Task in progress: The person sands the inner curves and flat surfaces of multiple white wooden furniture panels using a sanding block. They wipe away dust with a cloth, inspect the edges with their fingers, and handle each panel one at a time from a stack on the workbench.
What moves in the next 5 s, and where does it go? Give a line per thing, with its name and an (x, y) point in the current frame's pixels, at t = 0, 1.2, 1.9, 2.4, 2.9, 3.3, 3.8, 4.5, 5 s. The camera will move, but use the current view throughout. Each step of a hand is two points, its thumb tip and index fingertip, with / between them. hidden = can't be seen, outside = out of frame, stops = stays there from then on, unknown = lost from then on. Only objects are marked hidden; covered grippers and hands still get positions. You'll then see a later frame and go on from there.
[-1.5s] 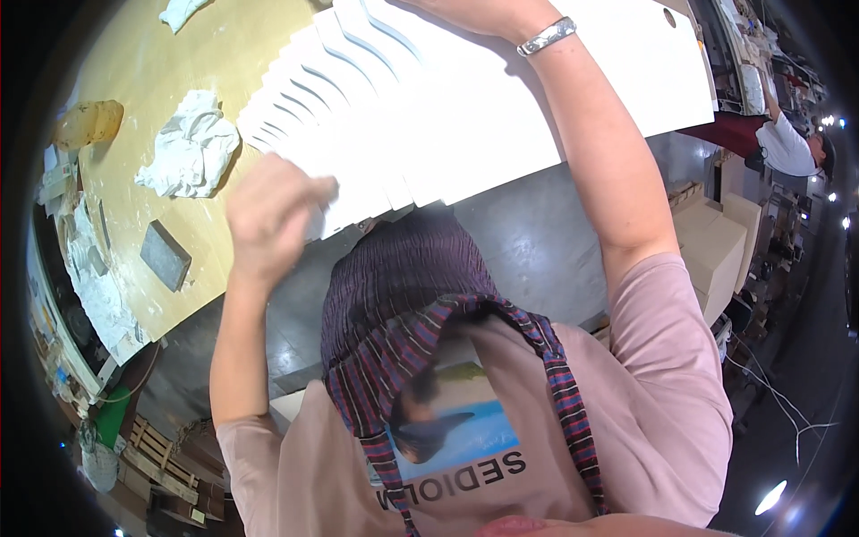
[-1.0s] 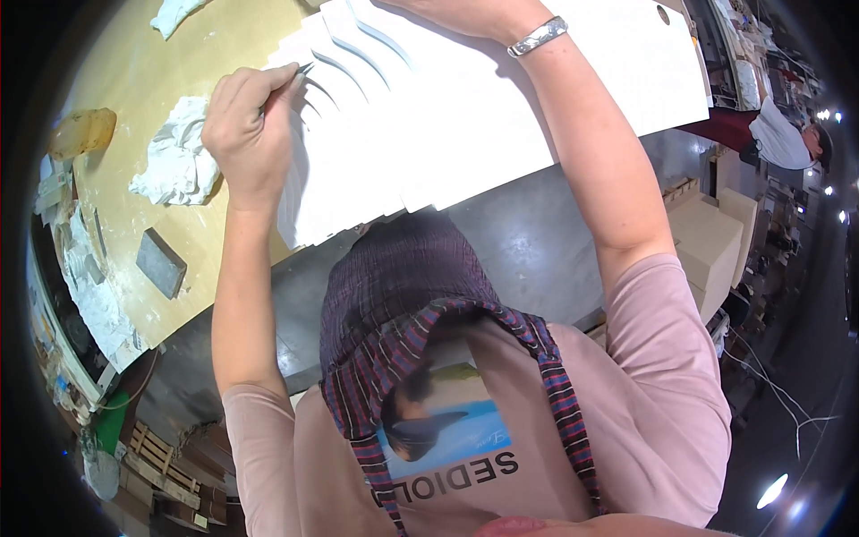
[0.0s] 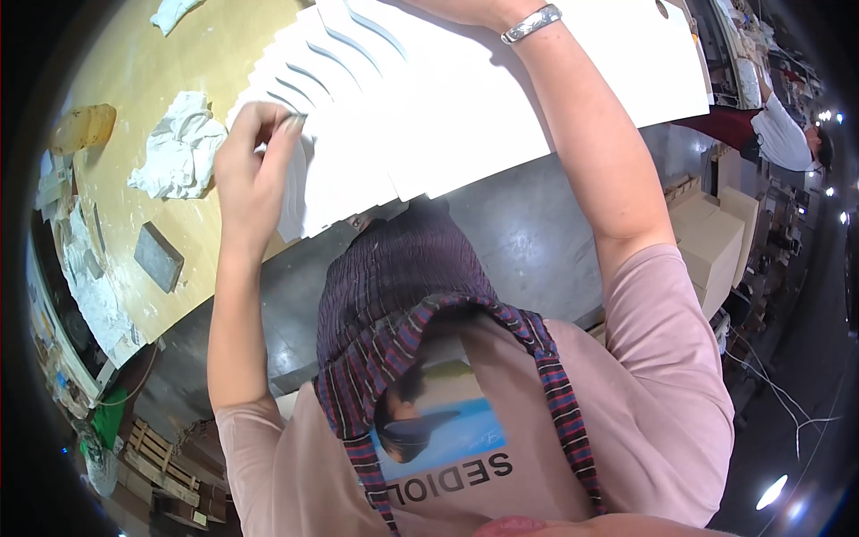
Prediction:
small dark folded sandpaper: (298, 118) (276, 192) (296, 117) (320, 131) (325, 170) (311, 154) (327, 125) (332, 128) (317, 132)
left hand: (307, 136)/(302, 133) (281, 199)/(278, 181) (289, 126)/(285, 116) (305, 146)/(304, 134) (310, 171)/(308, 160) (306, 168)/(306, 158) (316, 131)/(311, 126) (319, 137)/(315, 131) (311, 135)/(303, 130)
right hand: outside outside/(407, 8) outside/(412, 3) outside outside outside outside outside outside

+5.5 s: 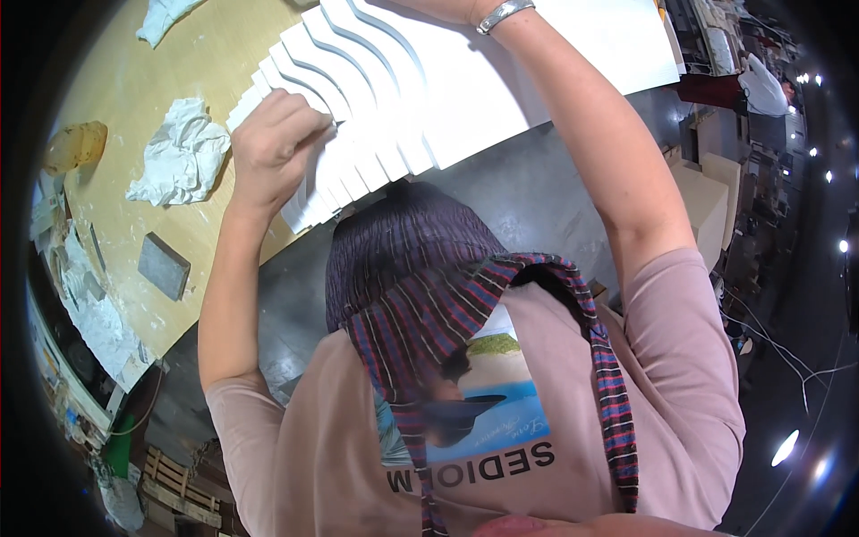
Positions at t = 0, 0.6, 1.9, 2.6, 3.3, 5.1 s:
small dark folded sandpaper: (336, 124) (335, 120) (312, 116) (341, 132) (344, 134) (328, 130)

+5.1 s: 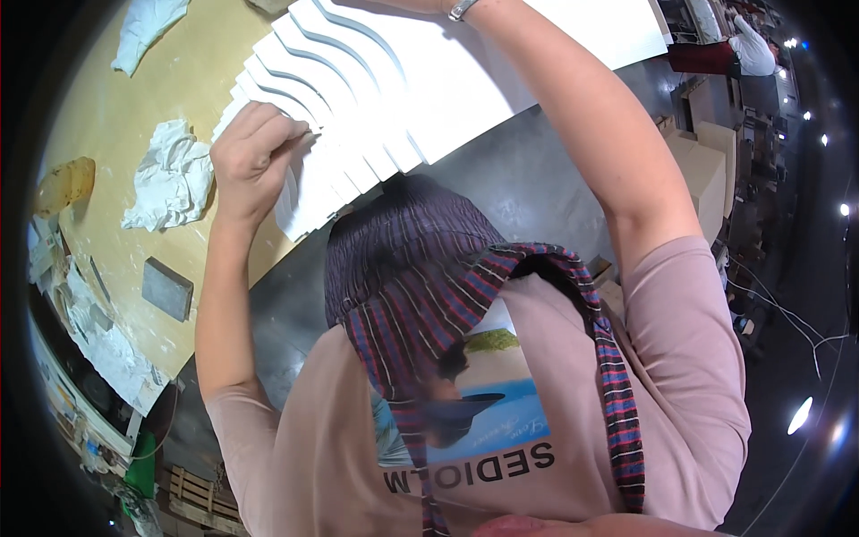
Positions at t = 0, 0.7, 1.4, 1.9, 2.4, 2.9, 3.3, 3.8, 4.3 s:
small dark folded sandpaper: (314, 134) (328, 137) (305, 138) (298, 139) (310, 141) (327, 163) (291, 139) (253, 115) (254, 105)
left hand: (311, 148)/(302, 142) (307, 154)/(314, 144) (325, 140)/(303, 147) (329, 138)/(318, 136) (308, 143)/(303, 139) (312, 167)/(312, 156) (306, 153)/(306, 145) (250, 120)/(246, 121) (258, 118)/(253, 123)

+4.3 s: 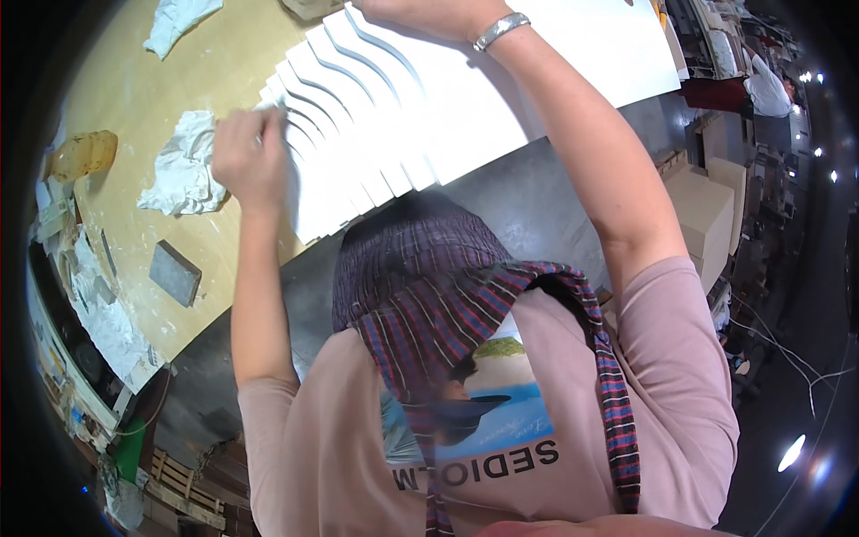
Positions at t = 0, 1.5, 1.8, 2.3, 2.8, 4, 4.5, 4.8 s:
small dark folded sandpaper: (281, 110) (324, 161) (319, 162) (306, 174) (284, 137) (301, 183) (280, 183) (295, 185)
left hand: (283, 123)/(278, 127) (309, 161)/(304, 160) (314, 174)/(307, 171) (295, 172)/(287, 173) (286, 151)/(279, 152) (289, 180)/(283, 180) (306, 190)/(294, 196) (314, 184)/(307, 193)

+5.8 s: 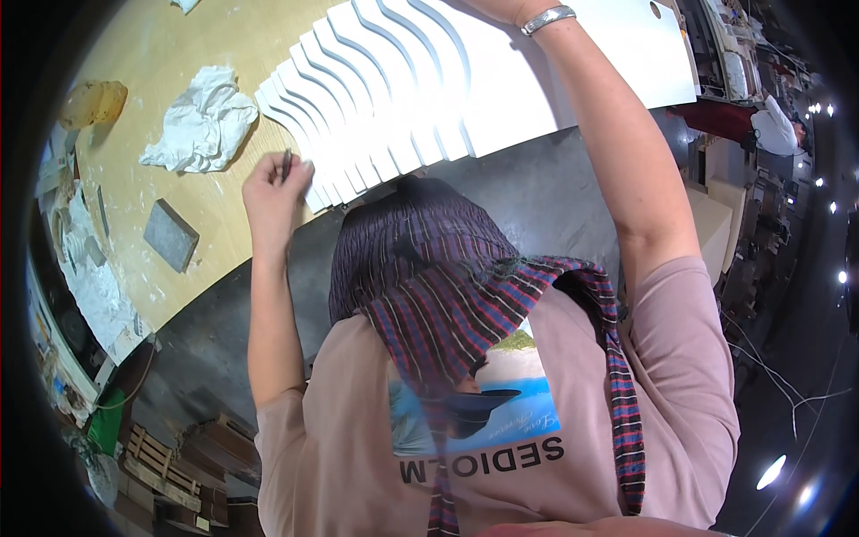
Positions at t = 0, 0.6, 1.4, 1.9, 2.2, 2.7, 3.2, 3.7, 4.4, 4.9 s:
small dark folded sandpaper: (286, 164) (298, 165) (288, 177) (304, 178) (304, 161) (338, 138) (322, 128) (352, 98) (360, 101) (365, 125)
left hand: (316, 164)/(307, 165) (314, 163)/(309, 166) (309, 164)/(307, 169) (319, 164)/(317, 172) (331, 140)/(325, 150) (355, 132)/(346, 138) (341, 118)/(344, 127) (342, 97)/(336, 101) (348, 100)/(342, 108) (357, 118)/(348, 123)
right hand: outside outside outside outside (407, 0)/outside outside outside outside stops

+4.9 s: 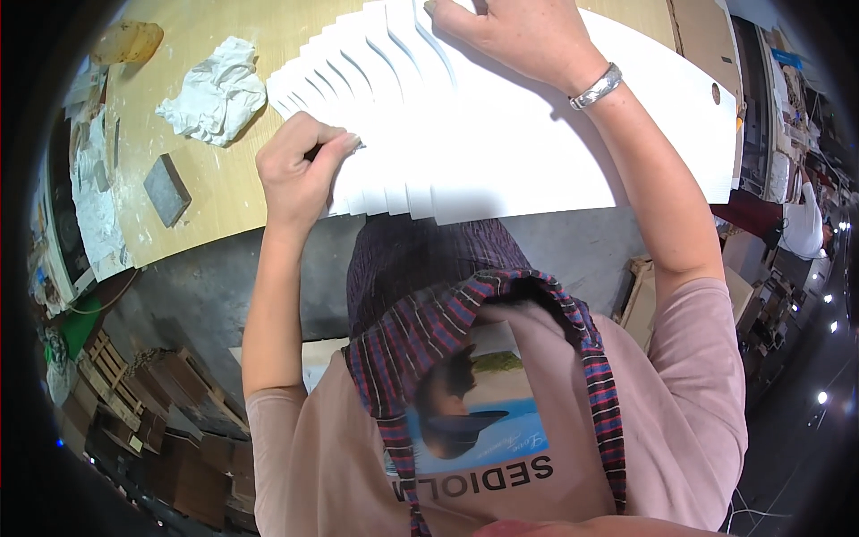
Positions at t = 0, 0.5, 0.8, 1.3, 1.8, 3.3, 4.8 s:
left hand: (351, 136)/(341, 139) (350, 136)/(342, 138) (347, 141)/(338, 145) (345, 146)/(338, 150) (349, 140)/(340, 144) (347, 153)/(337, 148) (345, 134)/(336, 129)
right hand: (444, 4)/(475, 3) (445, 2)/(476, 3) (444, 1)/(473, 1) (444, 3)/(471, 0) (441, 2)/(474, 3) outside outside

